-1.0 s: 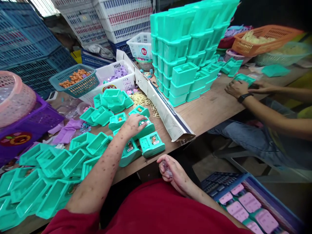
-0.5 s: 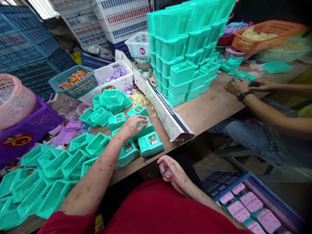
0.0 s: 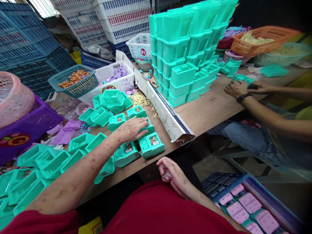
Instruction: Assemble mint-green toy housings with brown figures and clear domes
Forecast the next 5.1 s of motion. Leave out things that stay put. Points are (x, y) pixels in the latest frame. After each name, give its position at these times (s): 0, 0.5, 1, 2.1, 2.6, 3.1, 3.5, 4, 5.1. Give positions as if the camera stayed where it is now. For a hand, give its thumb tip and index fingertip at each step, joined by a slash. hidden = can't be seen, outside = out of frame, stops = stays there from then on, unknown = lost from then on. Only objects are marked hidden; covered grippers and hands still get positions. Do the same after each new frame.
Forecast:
clear plastic dome: hidden hidden (163, 184) (115, 174) (111, 167) (111, 131) (110, 115) (118, 117) hidden
clear plastic dome: (167, 174) (164, 172) (167, 180) (144, 181) (139, 168) (143, 171) (157, 166) (160, 162) hidden
left hand: (148, 131)/(149, 124) (147, 130)/(150, 127) (142, 134)/(149, 124) (125, 167)/(129, 167) (120, 163)/(119, 155) (120, 181)/(134, 167) (117, 112)/(114, 110) (122, 116)/(122, 114) (123, 118)/(123, 113)
right hand: (163, 159)/(158, 165) (159, 157)/(155, 164) (165, 168)/(157, 162) (143, 164)/(139, 178) (130, 166)/(130, 167) (130, 175)/(129, 174) (146, 165)/(145, 169) (150, 161)/(149, 166) (159, 163)/(153, 167)

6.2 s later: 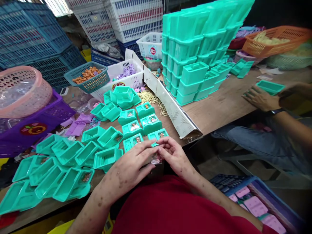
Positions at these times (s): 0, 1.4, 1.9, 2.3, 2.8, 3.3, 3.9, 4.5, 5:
mint-green housing with brown figure: (127, 116) hidden hidden hidden hidden hidden (123, 120) (116, 116) (116, 116)
clear plastic dome: (156, 159) (147, 103) (146, 104) (147, 107) (146, 106) (144, 106) hidden hidden hidden
left hand: (154, 164)/(161, 148) (151, 104)/(149, 103) (152, 106)/(148, 103) (150, 102)/(149, 103) (149, 105)/(148, 105) (146, 104)/(143, 105) (137, 114)/(136, 108) (134, 137)/(132, 125) (139, 143)/(131, 138)
right hand: (158, 147)/(158, 144) (176, 162)/(163, 161) (153, 111)/(151, 105) (147, 113)/(150, 108) (147, 112)/(149, 109) (147, 114)/(149, 110) (148, 120)/(148, 115) (152, 133)/(150, 127) (156, 138)/(153, 136)

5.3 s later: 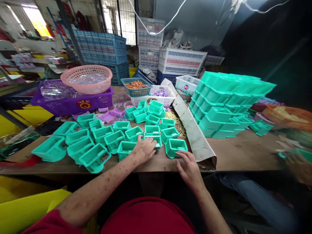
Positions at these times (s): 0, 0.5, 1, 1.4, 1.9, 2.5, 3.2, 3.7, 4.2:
mint-green toy housing: (127, 150) (127, 150) (131, 151) (133, 153) (129, 151) stops
left hand: (156, 150)/(156, 145) (140, 168)/(139, 165) (127, 160)/(131, 153) (148, 138)/(150, 134) (157, 126)/(152, 125) (151, 118)/(146, 104) (151, 118)/(150, 110) (149, 115)/(148, 111) (155, 109)/(152, 105)
right hand: (178, 161)/(176, 153) (168, 187)/(163, 180) (173, 156)/(176, 148) (173, 156)/(175, 146) stops

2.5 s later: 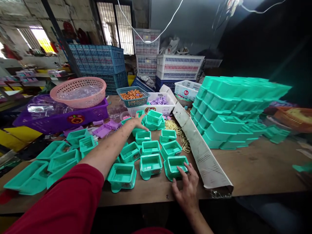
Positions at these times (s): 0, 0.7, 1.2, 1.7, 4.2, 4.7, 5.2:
mint-green toy housing: hidden hidden hidden hidden (130, 111) outside (133, 167)
mint-green toy housing: hidden hidden hidden hidden (168, 115) outside (162, 161)
mint-green toy housing: hidden hidden hidden hidden (155, 107) (171, 217) (157, 151)
mint-green toy housing: hidden hidden hidden hidden hidden (139, 223) (142, 151)
mint-green toy housing: hidden hidden hidden hidden hidden (113, 211) (126, 144)
left hand: (148, 131)/(143, 114) (149, 129)/(147, 120) (146, 127)/(145, 122) (152, 120)/(149, 116) (133, 110)/(135, 109) outside/(135, 233) (132, 163)/(142, 154)
right hand: (176, 179)/(178, 167) (176, 178)/(177, 168) (176, 178)/(177, 168) (176, 178)/(177, 168) (164, 112)/(162, 107) (196, 219)/(182, 202) (164, 159)/(165, 152)

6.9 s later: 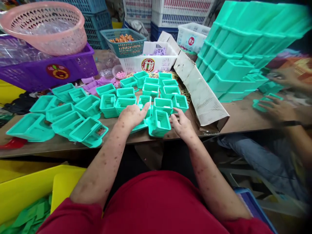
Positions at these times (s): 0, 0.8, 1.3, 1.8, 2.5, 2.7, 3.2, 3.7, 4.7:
mint-green toy housing: (139, 124) (125, 130) (115, 126) stops
mint-green toy housing: (160, 123) (152, 130) (144, 128) (147, 126) stops
mint-green toy housing: (180, 103) (180, 103) (179, 111) (180, 121) (181, 120) (178, 126) (175, 120) stops
mint-green toy housing: (163, 105) (163, 105) (163, 105) (164, 108) (171, 99) (178, 101) (177, 104) (174, 104) (174, 104)
mint-green toy housing: (145, 103) (145, 103) (145, 103) (145, 103) (145, 103) (145, 103) (145, 103) (145, 103) (153, 104)
mint-green toy housing: (126, 105) (126, 105) (126, 105) (126, 105) (126, 105) (126, 105) (126, 105) (126, 105) (130, 97)
left hand: (149, 103)/(140, 117) (143, 143)/(143, 122) (147, 131)/(143, 122) (161, 110)/(163, 104) (170, 91)/(171, 93) (176, 92)/(177, 94) (176, 100)/(178, 98) (125, 99)/(125, 96) (126, 94)/(125, 96)
right hand: (173, 115)/(172, 110) (158, 118)/(159, 115) (180, 112)/(178, 105) (183, 130)/(184, 120) (186, 126)/(187, 128) (181, 121)/(186, 127) (183, 120)/(182, 109) (175, 109)/(165, 104) (151, 100)/(161, 105)

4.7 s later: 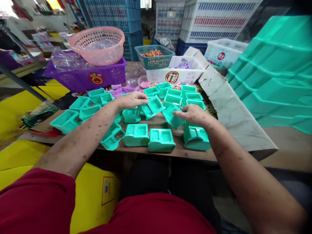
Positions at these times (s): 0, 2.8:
mint-green toy housing: (152, 107) (151, 114)

